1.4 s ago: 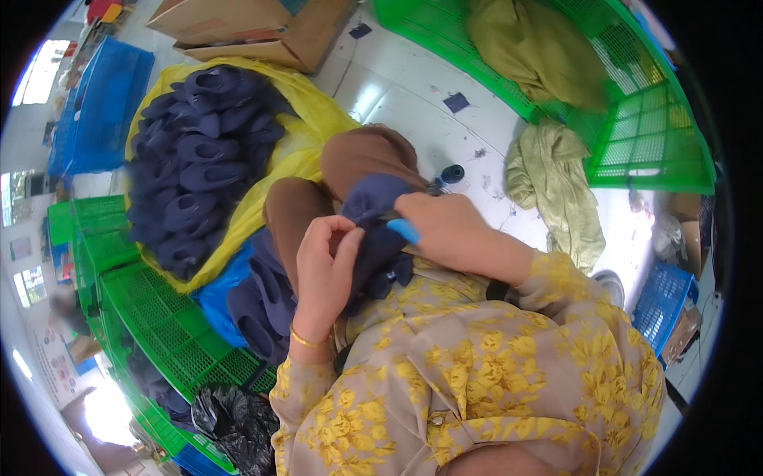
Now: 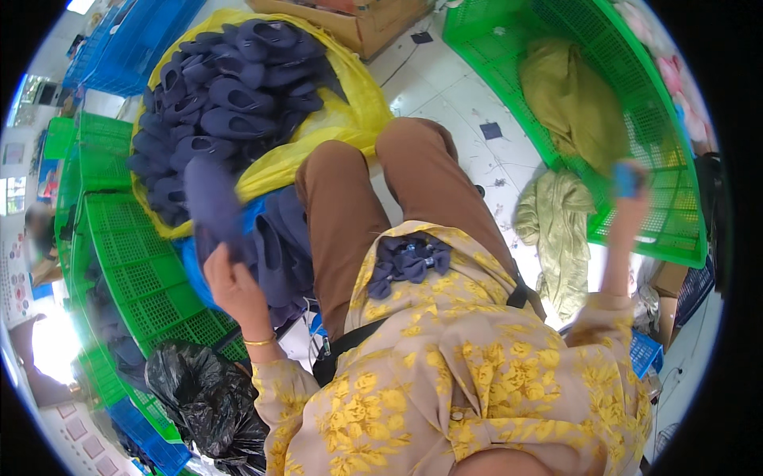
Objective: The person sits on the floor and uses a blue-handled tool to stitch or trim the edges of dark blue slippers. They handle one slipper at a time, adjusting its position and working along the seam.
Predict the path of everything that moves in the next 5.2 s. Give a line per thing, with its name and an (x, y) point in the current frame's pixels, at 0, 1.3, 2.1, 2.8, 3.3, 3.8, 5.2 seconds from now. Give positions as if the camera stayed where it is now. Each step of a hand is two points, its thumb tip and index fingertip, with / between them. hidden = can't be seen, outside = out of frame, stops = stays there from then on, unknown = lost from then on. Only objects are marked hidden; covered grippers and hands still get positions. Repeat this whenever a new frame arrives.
dark blue slipper: (215, 205) (409, 202) stops
small dark blue bow: hidden (435, 230) (429, 265) (429, 276) (429, 281) (430, 278) (426, 284)
metal thread snips: (632, 178) (492, 245) (493, 234) (486, 255) (478, 256) (476, 252) (466, 256)
left hand: (235, 265)/(226, 243) (405, 226)/(420, 230) (420, 273)/(424, 256) (418, 279)/(421, 270) (421, 284)/(428, 271) (424, 282)/(431, 270) (429, 285)/(436, 274)
right hand: (621, 178)/(623, 165) (464, 259)/(461, 241) (470, 262)/(461, 248) (484, 281)/(454, 270) (477, 278)/(450, 272) (470, 278)/(450, 269) (450, 292)/(444, 271)

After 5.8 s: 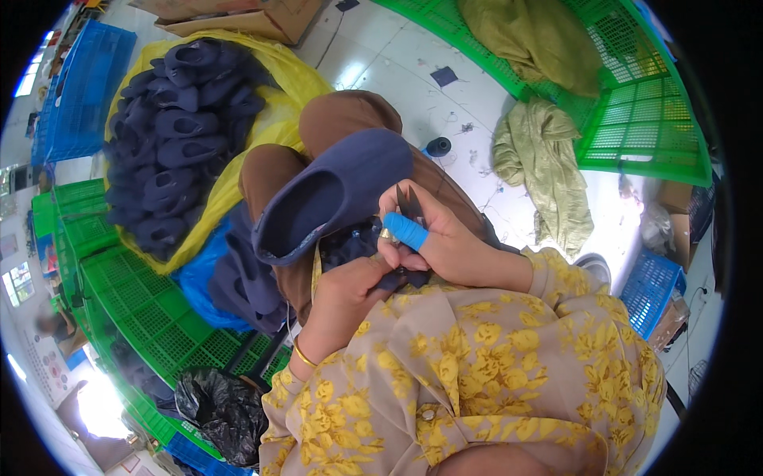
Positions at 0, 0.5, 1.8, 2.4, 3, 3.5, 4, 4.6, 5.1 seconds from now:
small dark blue bow: (391, 280) (363, 261) (375, 260) (375, 248) (387, 267) (386, 268) (386, 253) (379, 244) hidden
metal thread snips: (408, 214) (408, 230) (574, 64) (508, 147) (423, 237) (425, 238) (437, 230) (435, 231) (422, 172)
left hand: (392, 286)/(397, 263) (368, 255)/(376, 249) (379, 265)/(377, 260) (376, 256)/(377, 245) (388, 271)/(389, 261) (390, 270)/(390, 254) (369, 266)/(381, 251) (359, 255)/(376, 229) (326, 198)/(332, 189)
right hand: (389, 221)/(387, 223) (386, 266)/(393, 247) (582, 49)/(572, 42) unknown

